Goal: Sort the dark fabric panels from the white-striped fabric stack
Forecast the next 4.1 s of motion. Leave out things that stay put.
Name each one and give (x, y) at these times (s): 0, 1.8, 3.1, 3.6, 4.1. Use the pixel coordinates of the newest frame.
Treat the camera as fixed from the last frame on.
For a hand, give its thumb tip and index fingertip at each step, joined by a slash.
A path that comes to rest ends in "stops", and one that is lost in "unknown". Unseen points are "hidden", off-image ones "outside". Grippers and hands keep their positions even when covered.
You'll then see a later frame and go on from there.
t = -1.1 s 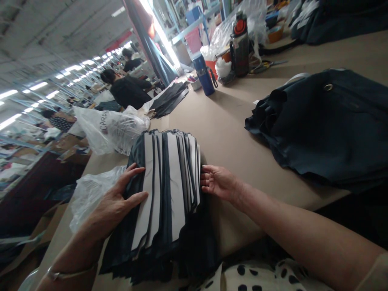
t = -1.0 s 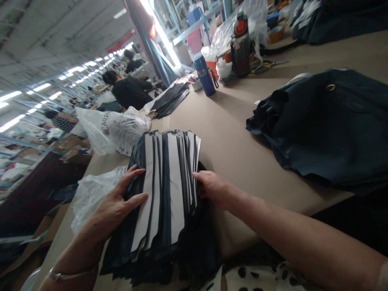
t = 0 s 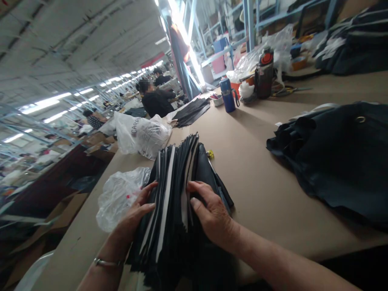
stack of dark white-striped fabric pieces: (173, 206) (215, 205) (214, 208) (209, 218) (209, 218)
dark zippered fabric bag panel: hidden hidden (255, 173) (248, 176) (250, 167)
left hand: (157, 200)/(157, 184) (206, 186)/(224, 186) (213, 181)/(217, 182) (206, 175)/(209, 175) (227, 161)/(219, 153)
right hand: (190, 203)/(185, 185) (214, 185)/(217, 166) (216, 193)/(226, 186) (236, 170)/(247, 179) (256, 188)/(245, 176)

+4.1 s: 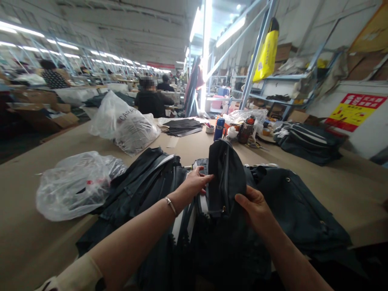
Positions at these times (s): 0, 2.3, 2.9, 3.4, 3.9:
dark zippered fabric bag panel: (227, 186) (254, 208) (226, 221) (305, 209) (305, 209)
right hand: (234, 196)/(228, 188) (284, 192)/(278, 193) (268, 200)/(257, 201) (331, 170)/(334, 165) (192, 200)/(201, 191)

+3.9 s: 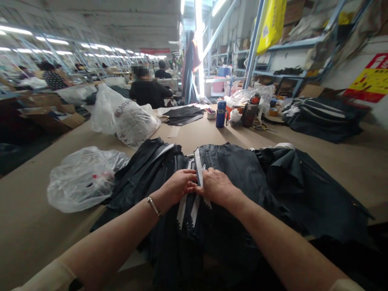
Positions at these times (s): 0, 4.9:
dark zippered fabric bag panel: (233, 182) (312, 185)
left hand: (199, 178)/(199, 173) (229, 180)/(225, 181)

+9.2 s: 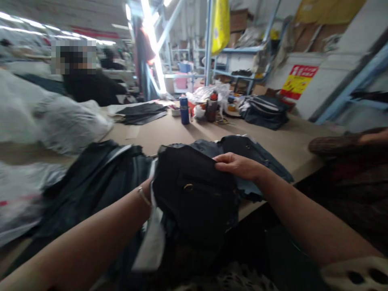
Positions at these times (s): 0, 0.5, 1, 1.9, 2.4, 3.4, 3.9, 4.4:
dark zippered fabric bag panel: (194, 194) (209, 172) (202, 162) (226, 129) (256, 134) (250, 167) stops
dark zippered fabric bag panel: hidden hidden hidden (200, 176) (200, 176) (200, 176) (196, 172) (191, 169)
right hand: (210, 168)/(208, 173) (215, 150)/(219, 156) (216, 138)/(219, 141) (243, 106)/(255, 114) (284, 95)/(282, 99) (227, 155)/(226, 153) (168, 185)/(173, 177) (179, 179)/(185, 181)

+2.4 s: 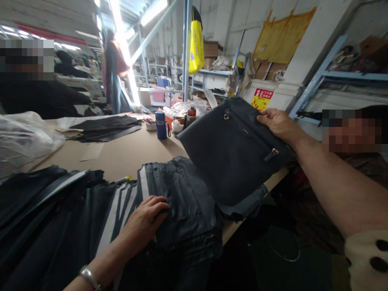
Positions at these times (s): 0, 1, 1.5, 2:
dark zippered fabric bag panel: (235, 152) (233, 186) stops
dark zippered fabric bag panel: (182, 202) (182, 202) (176, 198) (170, 197)
left hand: (167, 213)/(170, 211) (139, 204)/(142, 196) (137, 205)/(138, 197) (144, 195)/(144, 192)
right hand: (255, 118)/(254, 120) (209, 175)/(209, 171) (141, 220)/(148, 208) (154, 212)/(163, 213)

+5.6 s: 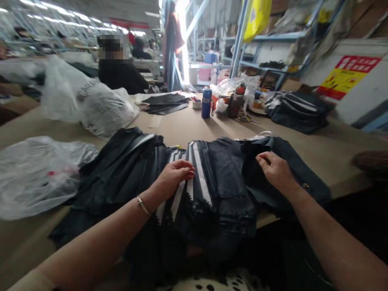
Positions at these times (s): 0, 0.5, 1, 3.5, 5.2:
dark zippered fabric bag panel: (226, 178) (220, 173) (213, 172) (220, 217) (230, 182)
left hand: (195, 168)/(193, 167) (193, 170)/(192, 168) (198, 162)/(196, 165) (206, 153)/(199, 154) (187, 151)/(178, 139)
right hand: (256, 160)/(253, 160) (197, 177)/(200, 174) (203, 173)/(205, 171) (221, 187)/(220, 186) (259, 146)/(258, 162)

